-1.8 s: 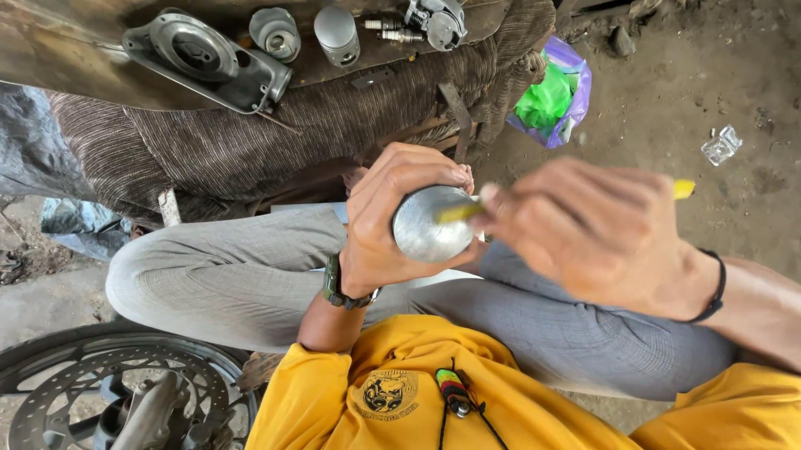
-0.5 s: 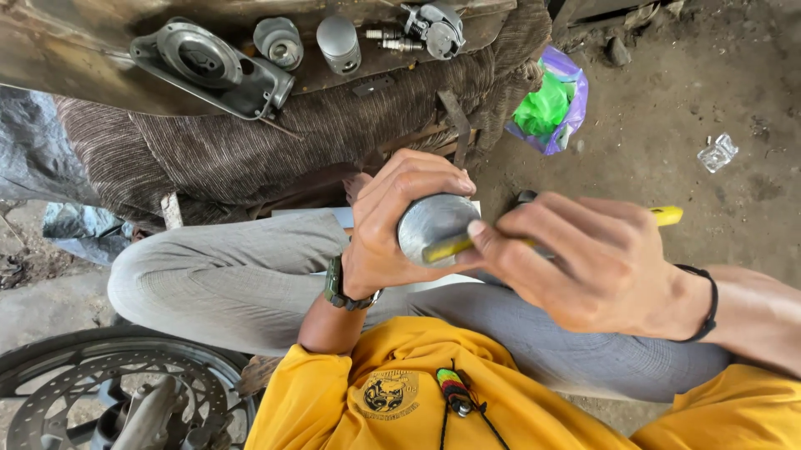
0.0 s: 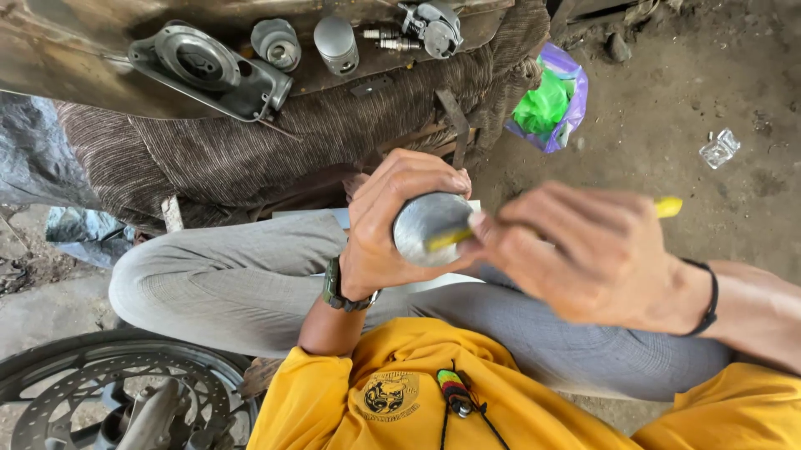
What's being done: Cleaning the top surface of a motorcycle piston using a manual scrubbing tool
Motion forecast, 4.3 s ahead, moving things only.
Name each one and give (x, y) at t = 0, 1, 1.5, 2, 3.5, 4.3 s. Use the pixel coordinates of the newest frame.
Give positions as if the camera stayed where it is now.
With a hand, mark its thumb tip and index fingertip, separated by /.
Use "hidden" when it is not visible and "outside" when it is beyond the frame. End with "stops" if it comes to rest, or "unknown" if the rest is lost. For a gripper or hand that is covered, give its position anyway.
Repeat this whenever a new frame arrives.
yellow-handled scrubbing brush: (553, 224) (557, 217) (551, 229) (544, 245) (561, 214) (556, 222)
right hand: (472, 234)/(508, 237) (480, 219)/(505, 227) (465, 236)/(496, 237) (461, 251)/(484, 253) (475, 218)/(511, 224) (470, 231)/(504, 234)

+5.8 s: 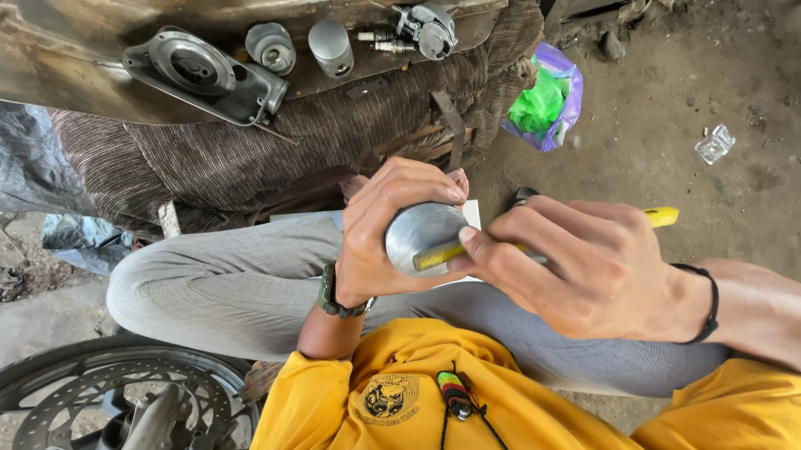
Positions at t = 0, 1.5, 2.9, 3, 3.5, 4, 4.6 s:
yellow-handled scrubbing brush: (546, 238) (553, 218) (556, 219) (547, 235) (555, 219) (549, 222) (555, 209)
left hand: (482, 248)/(453, 193) (474, 234)/(454, 191) (476, 240)/(453, 194) (477, 250)/(453, 196) (473, 243)/(452, 193) stops
right hand: (471, 240)/(483, 240) (480, 231)/(495, 220) (474, 228)/(516, 233) (463, 245)/(496, 247) (469, 230)/(508, 232) (473, 228)/(493, 234) (474, 218)/(511, 220)

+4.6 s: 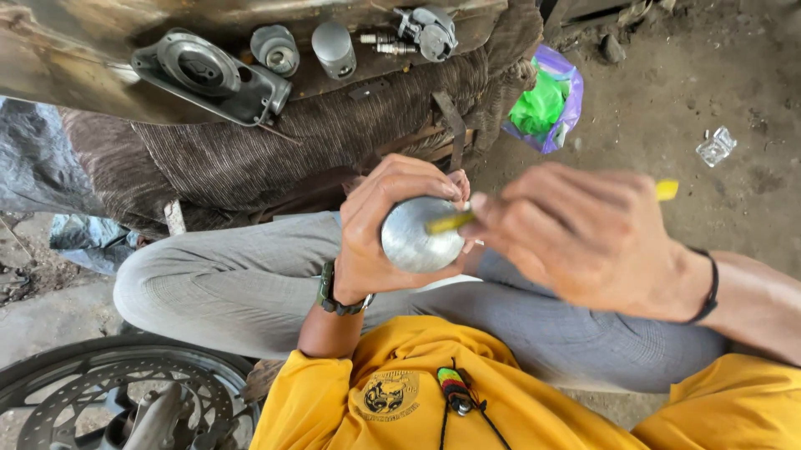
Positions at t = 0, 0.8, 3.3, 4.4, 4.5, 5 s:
silver piston with a shiny domed top: (423, 234) (422, 235) (452, 229) (465, 233) (464, 232) (458, 235)
yellow-handled scrubbing brush: (552, 206) (556, 193) hidden (581, 186) (580, 185) (583, 177)
left hand: (473, 236)/(447, 189) (471, 237)/(443, 190) (486, 238)/(470, 186) (501, 249)/(488, 196) (502, 247)/(488, 194) (495, 247)/(482, 200)

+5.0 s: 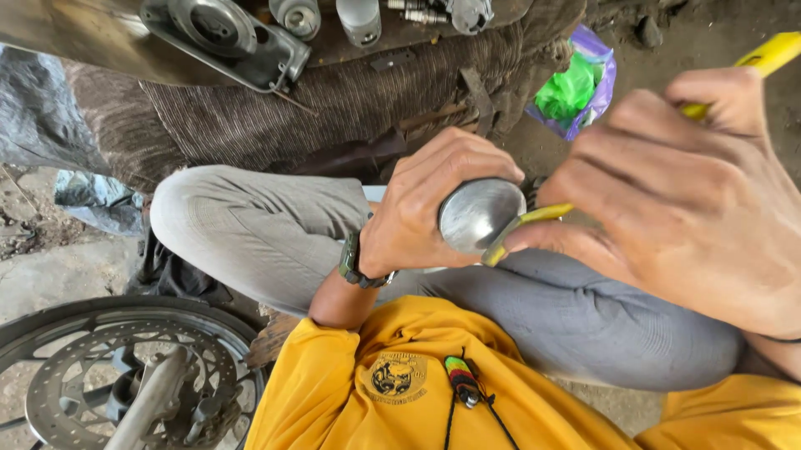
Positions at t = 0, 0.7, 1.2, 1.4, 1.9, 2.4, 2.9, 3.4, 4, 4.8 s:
silver piston with a shiny domed top: (482, 215) (481, 219) (475, 218) (476, 214) (487, 222) (500, 220) (509, 226) (502, 219) (497, 223) (493, 217)
yellow-handled scrubbing brush: (630, 159) (650, 162) (640, 157) (616, 162) (653, 148) (659, 141) (657, 136) (633, 146) (636, 149) (619, 173)
left hand: (520, 231)/(514, 178) (518, 234)/(517, 177) (522, 236)/(511, 178) (520, 239)/(509, 175) (520, 237)/(518, 181) (525, 227)/(529, 179) (524, 234)/(535, 184) (527, 224)/(530, 177) stops
right hand: (512, 203)/(572, 192) (524, 203)/(584, 186) (511, 203)/(567, 193) (498, 203)/(554, 200) (520, 183)/(584, 170) (528, 180)/(566, 185) (534, 168)/(582, 196) (514, 180)/(572, 201) (514, 176)/(565, 197) (502, 211)/(561, 209)

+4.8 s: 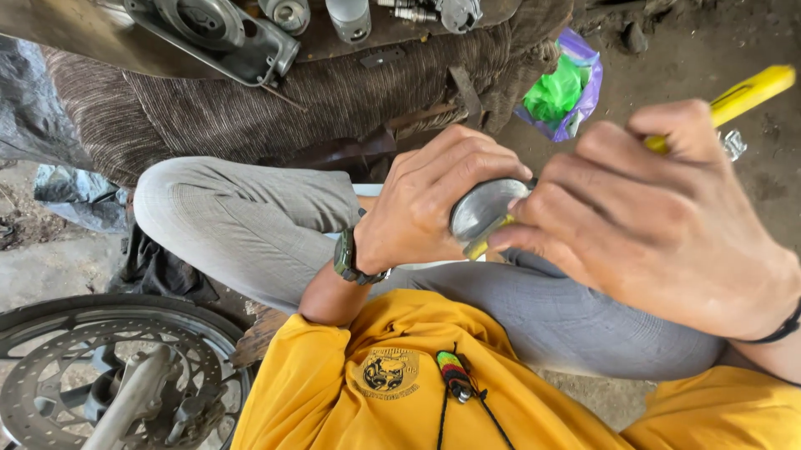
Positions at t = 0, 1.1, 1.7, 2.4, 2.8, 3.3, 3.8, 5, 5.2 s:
yellow-handled scrubbing brush: (613, 169) (661, 132) (661, 129) (627, 170) (646, 153) (631, 168) (666, 133) (652, 140) (639, 143)
left hand: (524, 222)/(520, 174) (519, 241)/(517, 175) (520, 237)/(517, 174) (519, 235)/(514, 175) (514, 231)/(508, 172) (520, 233)/(513, 175) (520, 240)/(515, 177) (514, 224)/(511, 171) (513, 223)/(515, 172)
right hand: (498, 207)/(556, 205) (519, 183)/(599, 168) (529, 178)/(609, 156) (495, 209)/(579, 199) (506, 203)/(586, 190) (499, 211)/(581, 199) (519, 187)/(604, 165) (502, 175)/(589, 170) (489, 180)/(570, 173)

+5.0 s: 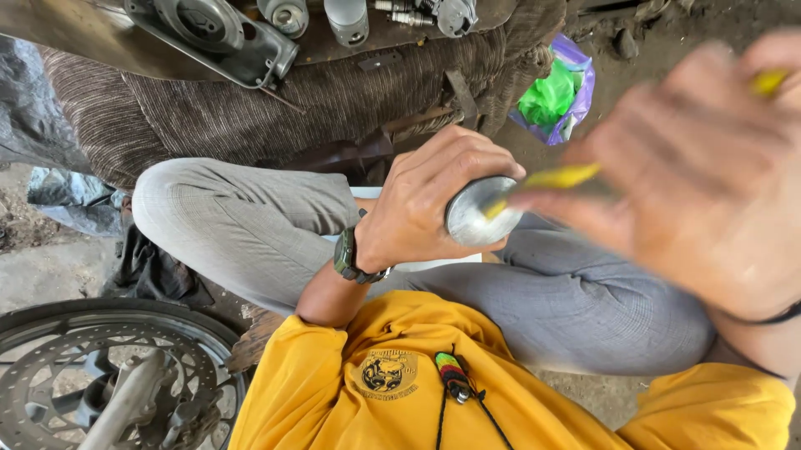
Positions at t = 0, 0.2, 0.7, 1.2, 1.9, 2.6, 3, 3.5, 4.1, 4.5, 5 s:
silver piston with a shiny domed top: (484, 211) (488, 216) (495, 214) (496, 216) (500, 219) (498, 218) (494, 219) (493, 219) (489, 221) stops
yellow-handled scrubbing brush: (651, 144) (638, 146) (604, 178) (651, 140) (595, 177) (614, 165) (652, 148) (648, 153) (648, 141) (652, 136) (613, 164)
right hand: (505, 176)/(589, 172) (491, 181)/(570, 174) (486, 210)/(566, 193) (506, 185)/(587, 171) (491, 209)/(557, 192) (486, 197)/(554, 184) (512, 178)/(592, 175) (511, 185)/(572, 180) (514, 181)/(584, 175) (510, 185)/(576, 180) (495, 212)/(559, 195)

